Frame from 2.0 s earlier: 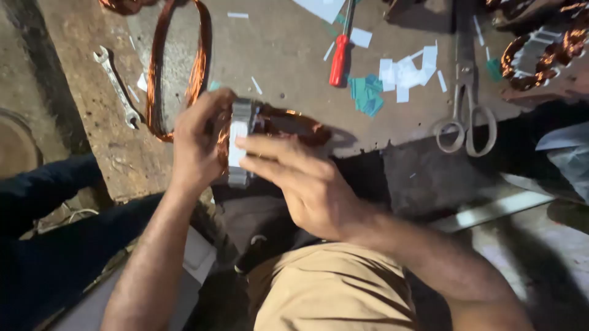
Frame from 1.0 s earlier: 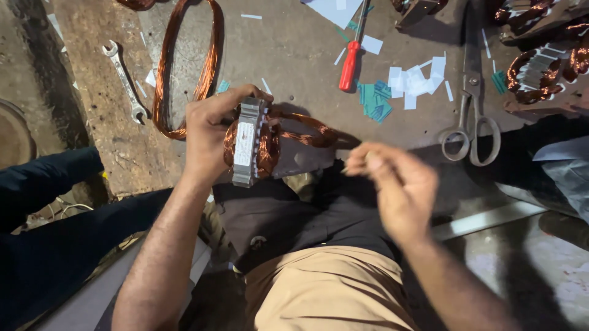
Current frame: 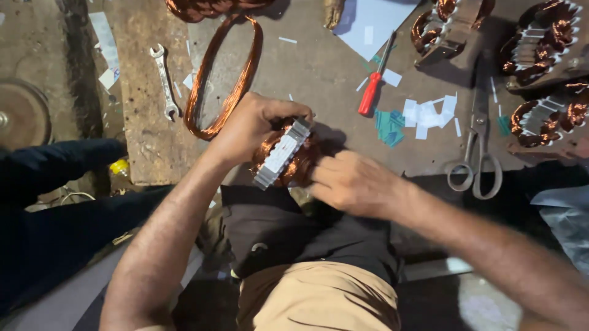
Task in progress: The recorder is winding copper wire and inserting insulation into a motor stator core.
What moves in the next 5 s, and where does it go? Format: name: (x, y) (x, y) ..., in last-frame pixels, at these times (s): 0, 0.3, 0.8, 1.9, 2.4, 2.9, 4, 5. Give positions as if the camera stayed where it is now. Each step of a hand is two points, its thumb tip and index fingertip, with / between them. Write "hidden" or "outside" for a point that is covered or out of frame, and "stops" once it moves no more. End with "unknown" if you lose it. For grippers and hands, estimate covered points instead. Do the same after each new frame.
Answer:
motor stator core with copper windings: (283, 154) (285, 150) (282, 148) (286, 142) stops
left hand: (299, 135)/(307, 114) (302, 134)/(306, 113) (305, 135)/(306, 109) (291, 141)/(302, 104) (292, 140)/(296, 102) (300, 141)/(310, 129) (293, 145)/(301, 129) (288, 142)/(295, 128)
right hand: (319, 188)/(311, 182) (328, 175)/(328, 173) (328, 174)/(327, 169) (332, 175)/(342, 173) (332, 171)/(344, 174) (332, 173)/(344, 171) (332, 162)/(322, 141) (326, 168)/(335, 166)

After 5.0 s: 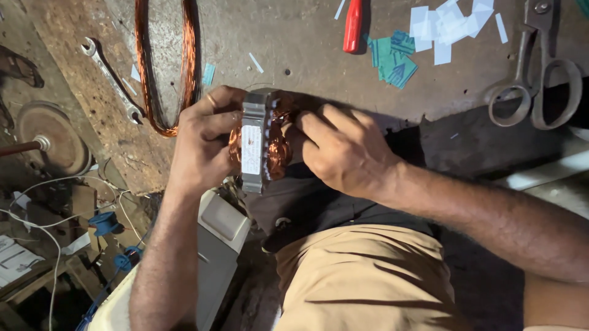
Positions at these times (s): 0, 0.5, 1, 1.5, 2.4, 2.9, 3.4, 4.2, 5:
left hand: (256, 137)/(259, 117) (257, 137)/(258, 117) (252, 138)/(252, 117) (250, 139)/(249, 118) (254, 144)/(251, 121) (250, 141)/(247, 126) (248, 137)/(243, 121) (251, 140)/(249, 127) (249, 138)/(245, 120)
right hand: (312, 154)/(323, 149) (310, 145)/(320, 138) (287, 140)/(298, 125) (292, 143)/(301, 134) (281, 148)/(289, 133) (280, 146)/(293, 135) (287, 146)/(290, 132) (299, 138)/(298, 135) (294, 135)/(298, 127)

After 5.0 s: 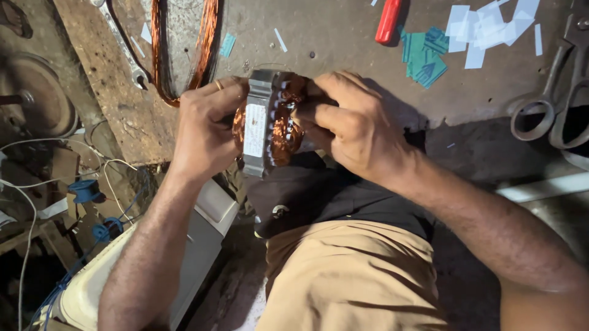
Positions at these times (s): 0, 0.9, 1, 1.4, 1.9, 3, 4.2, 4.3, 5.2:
left hand: (261, 116)/(260, 97) (265, 112)/(268, 97) (251, 116)/(264, 105) (254, 128)/(264, 91) (240, 125)/(255, 93) (271, 109)/(248, 60) (281, 115)/(280, 66) (286, 117)/(278, 73) (276, 108)/(273, 66)
right hand: (311, 120)/(317, 112) (306, 130)/(311, 116) (304, 138)/(320, 121) (300, 132)/(309, 120) (304, 134)/(317, 122) (292, 129)/(299, 111) (302, 136)/(311, 119) (304, 137)/(316, 124) (314, 144)/(318, 126)

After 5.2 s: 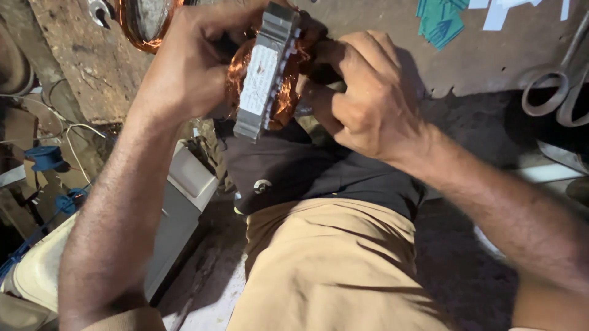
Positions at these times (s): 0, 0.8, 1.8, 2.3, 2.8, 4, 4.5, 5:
motor stator core with copper windings: (266, 74) (271, 70) (276, 67) (271, 61) (277, 65) (273, 62) stops
left hand: (279, 63)/(280, 10) (282, 61)/(286, 4) (284, 59)/(288, 4) (285, 55)/outside (280, 55)/outside (277, 48)/(277, 3) stops
right hand: (317, 107)/(322, 87) (302, 96)/(315, 79) (310, 91)/(331, 79) (393, 34)/(394, 25) unknown

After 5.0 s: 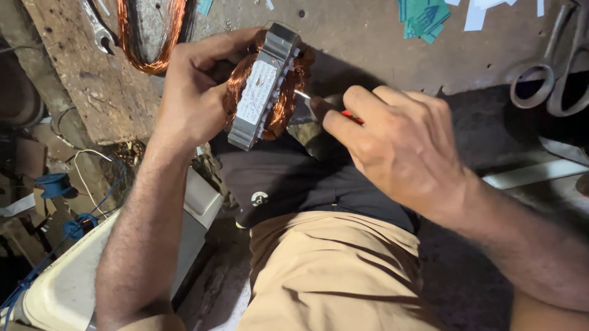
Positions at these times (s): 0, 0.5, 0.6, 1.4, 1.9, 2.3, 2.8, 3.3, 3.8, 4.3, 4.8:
red-handled screwdriver: (348, 115) (340, 117) (340, 118) (340, 124) (342, 137) outside stops
small white insulation paper piece: (475, 17) (475, 17) (475, 17) (475, 17) (475, 17) (475, 17) (475, 17) (475, 17) (432, 72) hidden hidden
left hand: (263, 76)/(262, 35) (264, 74)/(263, 34) (267, 77)/(267, 29) (276, 74)/(279, 27) (280, 75)/(277, 23) (278, 77)/(278, 26) (276, 79)/(284, 26) (279, 76)/(287, 20) (275, 75)/(288, 24) stops
right hand: (343, 121)/(335, 118) (333, 129)/(325, 122) (333, 128)/(325, 122) (337, 128)/(333, 128) (343, 140)/(337, 128) (338, 93)/(336, 83) (318, 111)/(311, 90) (428, 74)/(430, 51) (421, 107)/(442, 75) outside outside

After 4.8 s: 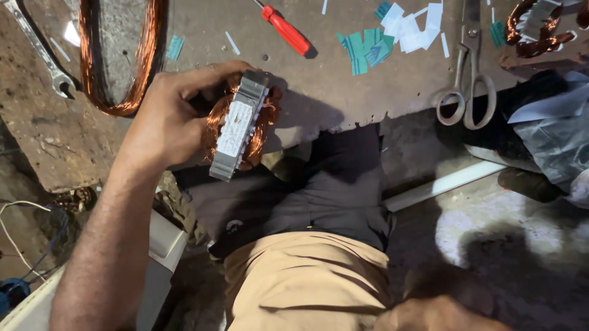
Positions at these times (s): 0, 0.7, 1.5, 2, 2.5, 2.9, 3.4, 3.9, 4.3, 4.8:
left hand: (250, 114)/(255, 72) (253, 114)/(257, 71) (257, 116)/(258, 71) (256, 116)/(258, 73) (251, 111)/(253, 69) (241, 113)/(240, 78) (238, 110)/(238, 80) (254, 116)/(250, 81) (248, 116)/(244, 90) (252, 116)/(243, 84)
right hand: outside/(461, 329) (285, 136)/(297, 139) (283, 137)/(297, 139) (284, 139)/(300, 142) (293, 144)/(295, 138) (301, 147)/(293, 130) (291, 142)/(294, 143) (302, 136)/(312, 139) (304, 135)/(314, 139) (285, 138)/(305, 140)

